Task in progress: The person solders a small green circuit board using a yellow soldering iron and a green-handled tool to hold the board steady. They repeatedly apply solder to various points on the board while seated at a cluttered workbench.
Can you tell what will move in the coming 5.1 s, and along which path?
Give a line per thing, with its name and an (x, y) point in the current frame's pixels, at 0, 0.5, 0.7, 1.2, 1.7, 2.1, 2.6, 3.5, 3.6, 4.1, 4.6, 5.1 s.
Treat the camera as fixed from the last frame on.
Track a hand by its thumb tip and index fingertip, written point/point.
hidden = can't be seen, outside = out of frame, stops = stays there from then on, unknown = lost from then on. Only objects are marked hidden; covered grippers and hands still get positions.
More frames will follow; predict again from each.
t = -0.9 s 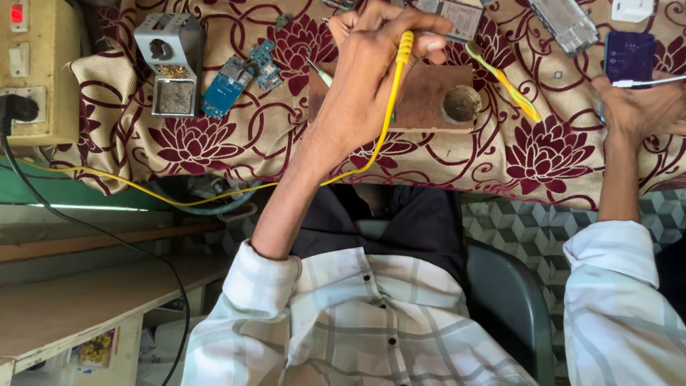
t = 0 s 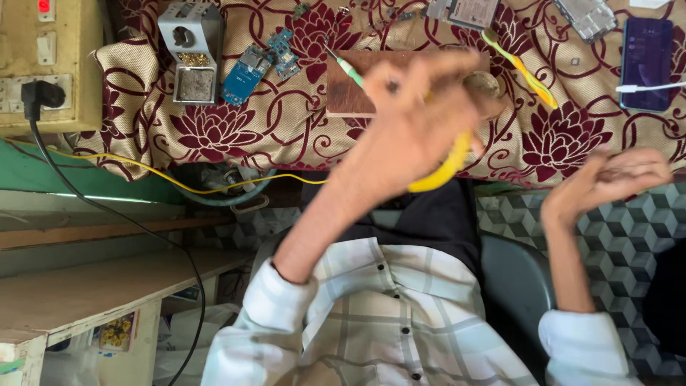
yellow soldering iron: (459, 145) (516, 208) (538, 177) (548, 166) (539, 176) (526, 180) (528, 180) (531, 179) (529, 183) (539, 187) (534, 186) (533, 189)
small green circuit board: hidden (399, 105) (399, 105) (399, 105) (418, 110) (418, 123) hidden hidden hidden (246, 74) stops
small teal circuit board: (280, 42) (280, 42) (280, 42) (280, 42) (280, 42) (280, 42) (280, 42) (280, 42) (280, 42) (288, 55) (297, 71) (301, 97)
left hand: (476, 143)/(480, 129) (529, 227)/(595, 256) (504, 220)/(525, 227) (411, 145)/(387, 117) (388, 136)/(403, 112) (390, 136)/(399, 120) (256, 67)/(259, 66) (287, 84)/(289, 60) (297, 73)/(289, 48) (280, 59)/(292, 18) (302, 97)/(292, 53) (298, 110)/(287, 94)
right hand: (595, 155)/(630, 160) (519, 202)/(545, 189) (545, 183)/(559, 171) (544, 167)/(556, 166) (536, 179)/(549, 170) (526, 182)/(536, 175) (528, 183)/(537, 176) (531, 187)/(538, 177) (528, 191)/(537, 180) (531, 190)/(544, 184) stops

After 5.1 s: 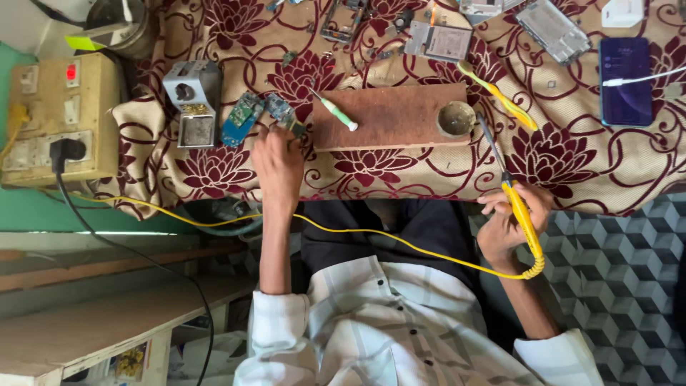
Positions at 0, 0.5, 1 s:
small teal circuit board: (294, 127) (304, 134) (356, 124)
left hand: (288, 139)/(276, 126) (300, 166)/(294, 136) (335, 145)/(343, 127)

